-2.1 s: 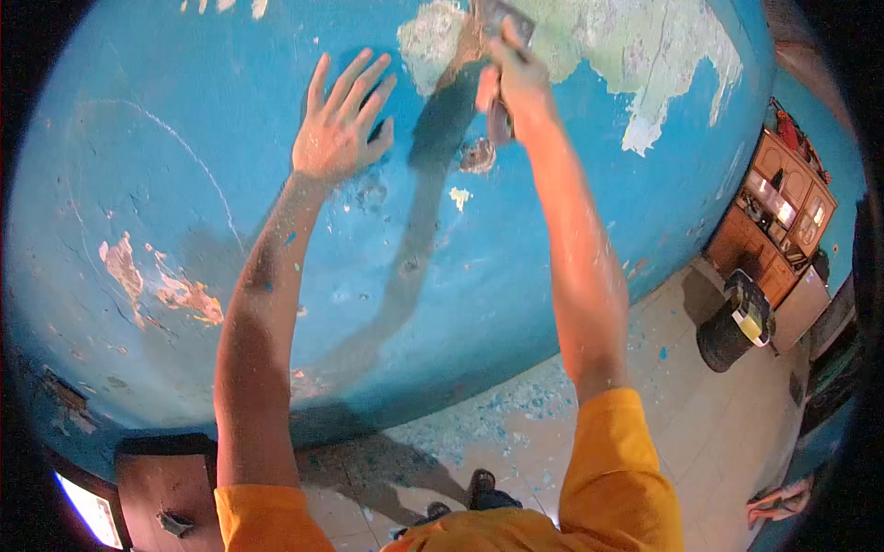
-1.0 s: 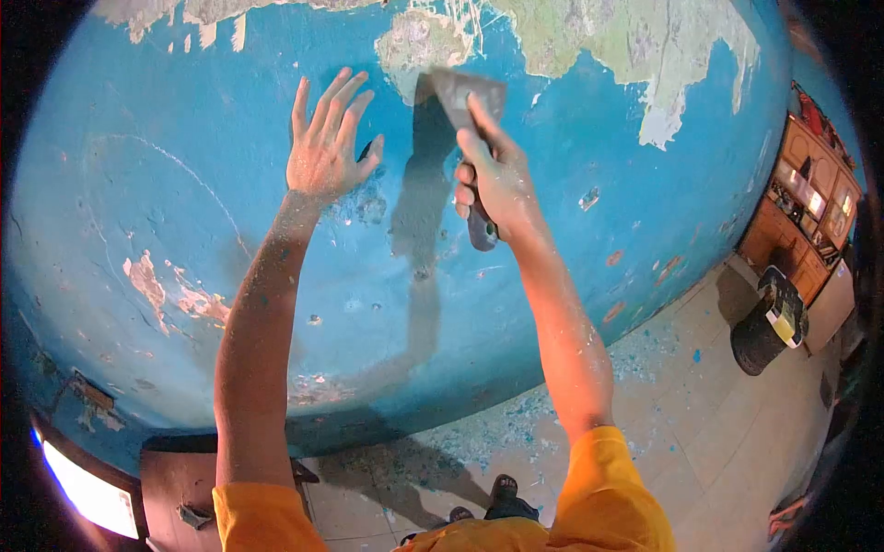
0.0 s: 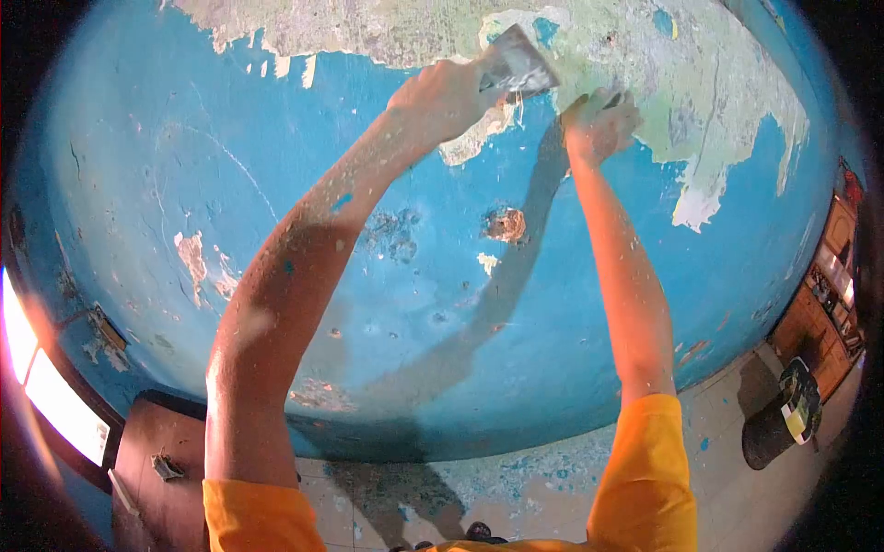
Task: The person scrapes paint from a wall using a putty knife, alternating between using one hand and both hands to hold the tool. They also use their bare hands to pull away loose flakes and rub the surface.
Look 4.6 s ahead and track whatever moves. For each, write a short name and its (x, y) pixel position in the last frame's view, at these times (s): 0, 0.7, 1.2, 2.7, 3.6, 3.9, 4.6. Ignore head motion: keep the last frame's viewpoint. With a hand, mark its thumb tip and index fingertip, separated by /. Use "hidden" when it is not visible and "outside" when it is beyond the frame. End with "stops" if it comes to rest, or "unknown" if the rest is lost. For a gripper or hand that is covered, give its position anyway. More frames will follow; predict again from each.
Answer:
metal putty knife with dark handle: (500, 73) (448, 91) (476, 83) (442, 143) (449, 151) (447, 145) (511, 100)
left hand: (484, 97)/(479, 56) (461, 98)/(453, 56) (469, 102)/(469, 55) (450, 155)/(445, 105) (447, 165)/(439, 116) (461, 156)/(450, 112) (500, 122)/(494, 74)
right hand: (594, 82)/(624, 83) (593, 99)/(630, 92) (588, 109)/(624, 98) (589, 132)/(617, 113) (582, 144)/(611, 124) (583, 144)/(611, 125) (584, 152)/(610, 132)

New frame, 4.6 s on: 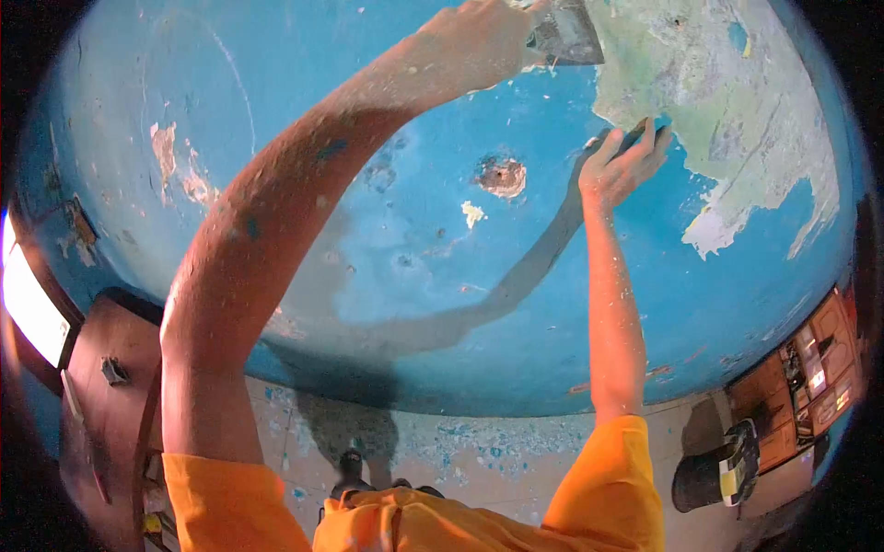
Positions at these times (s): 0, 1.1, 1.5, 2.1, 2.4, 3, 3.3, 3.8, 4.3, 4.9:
metal putty knife with dark handle: (550, 34) (626, 66) (662, 84) (728, 54) (744, 50) (683, 40) (615, 69) (666, 136) (609, 118) (550, 7)
left hand: (530, 53)/(537, 2) (621, 68)/(603, 52) (686, 138)/(651, 113) (565, 39)/outside (566, 49)/(592, 13) (541, 11)/outside (548, 23)/outside (561, 50)/outside (548, 37)/outside outside
right hand: (617, 125)/(652, 115) (628, 76)/(613, 73) (618, 102)/(642, 86) (717, 62)/(720, 59) (742, 66)/(743, 53) (694, 74)/(689, 41) (656, 108)/(643, 70) (679, 166)/(668, 127) (615, 136)/(611, 100) (573, 45)/(560, 1)

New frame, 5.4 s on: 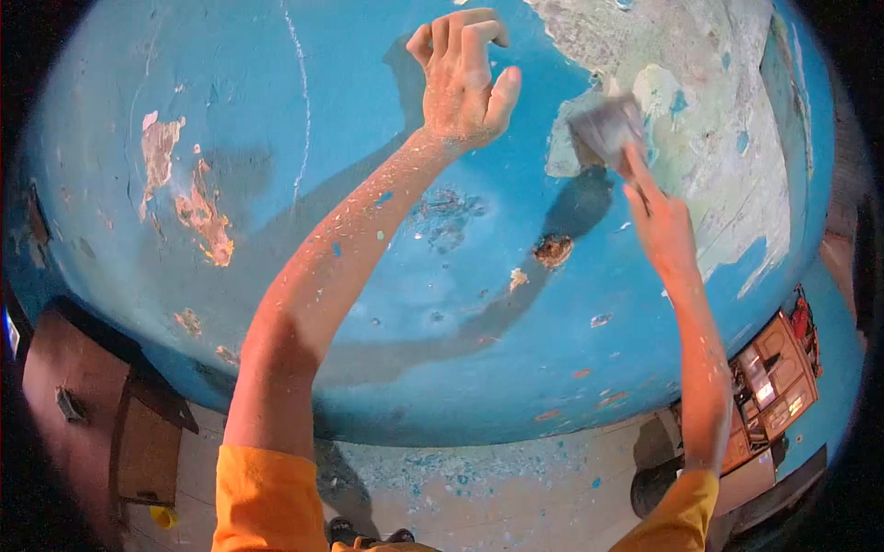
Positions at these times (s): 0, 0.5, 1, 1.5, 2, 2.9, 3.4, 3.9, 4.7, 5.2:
metal putty knife with dark handle: (619, 146) (611, 148) (591, 189) (541, 117) (544, 95) outside outside outside outside hidden
left hand: (521, 66)/(499, 29) (549, 89)/(532, 32) (537, 103)/(521, 39) (494, 67)/(478, 1) (470, 79)/(458, 3) (478, 97)/(493, 58) (484, 113)/(503, 78) (491, 120)/(510, 86) (487, 112)/(505, 75) (473, 118)/(492, 75)
right hand: (623, 178)/(623, 134) (623, 192)/(622, 146) (594, 223)/(597, 178) (557, 167)/(556, 118) (550, 138)/(556, 90) (555, 8)/outside outside outside unknown

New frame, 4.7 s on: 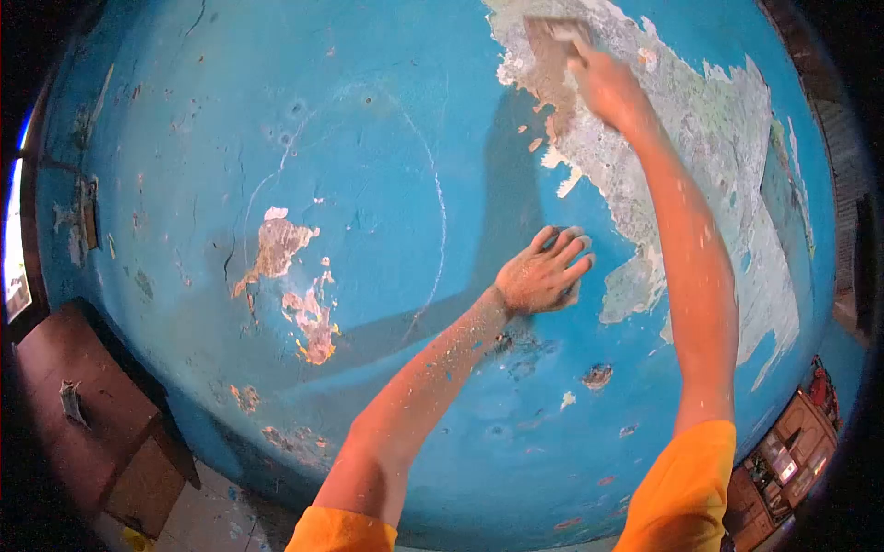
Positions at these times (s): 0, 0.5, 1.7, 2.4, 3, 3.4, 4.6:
metal putty knife with dark handle: (572, 41) (559, 22) (516, 22) (534, 71) (539, 71) (511, 78) (508, 5)
left hand: (569, 281)/(586, 257) (560, 285)/(579, 259) (562, 287)/(577, 262) (563, 296)/(582, 268) (559, 297)/(576, 270) (556, 297)/(575, 272) (552, 293)/(566, 266)
right hand: (572, 49)/(572, 27) (557, 35)/(554, 10) (522, 19)/(525, 11) (567, 101)/(547, 63) (566, 93)/(571, 74) (549, 97)/(527, 67) outside

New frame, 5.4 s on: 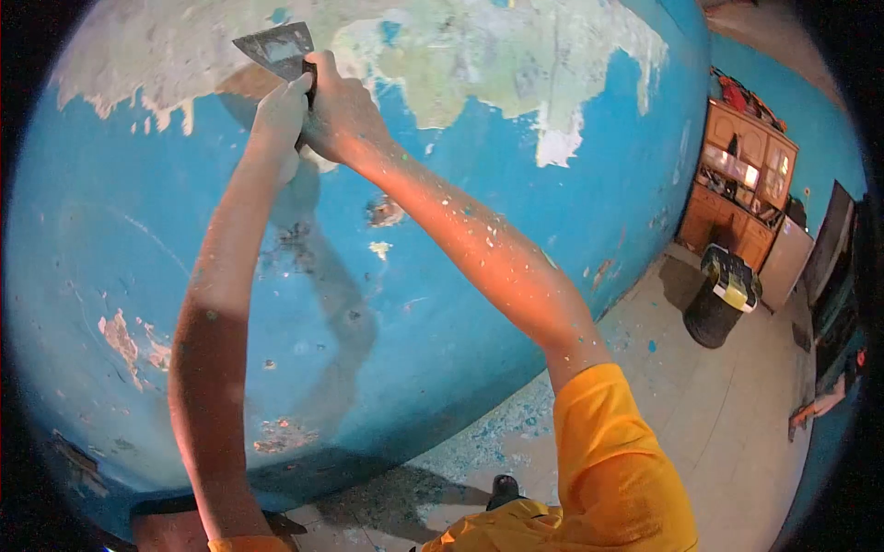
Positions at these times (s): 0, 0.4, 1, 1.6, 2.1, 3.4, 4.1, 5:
metal putty knife with dark handle: (291, 66) (499, 68) (630, 98) (647, 90) (652, 74) (662, 70) stops
left hand: (305, 67)/(318, 79) (499, 66)/(501, 82) (627, 99)/(621, 108) (647, 91)/(645, 97) (652, 74)/(645, 77) (663, 71)/(656, 71) (664, 64)/(658, 60) (658, 66)/(650, 64)
right hand: (295, 101)/(316, 64) (503, 112)/(515, 76) (642, 121)/(641, 108) (653, 104)/(651, 93) (658, 87)/(654, 78) (667, 84)/(665, 80) stops

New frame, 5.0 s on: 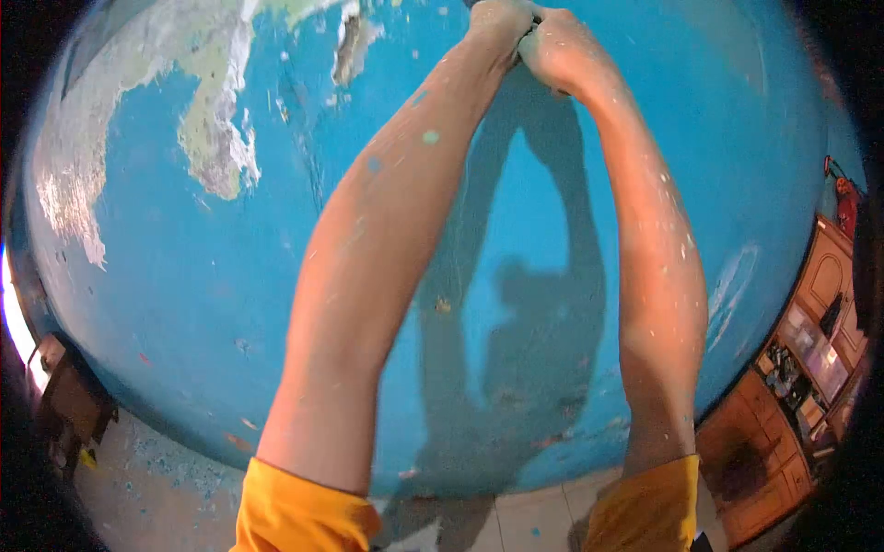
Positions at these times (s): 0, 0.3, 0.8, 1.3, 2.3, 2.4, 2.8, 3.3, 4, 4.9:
metal putty knife with dark handle: (519, 14) (517, 6) (518, 11) (545, 20) outside outside outside outside outside outside
left hand: (521, 8)/(509, 17) (522, 14)/(517, 25) (553, 25)/(534, 15) unknown
right hand: (521, 41)/(521, 33) (513, 20)/(519, 16) (529, 36)/(521, 24) (536, 38)/(538, 36) (543, 0)/outside outside outside outside (524, 7)/outside outside

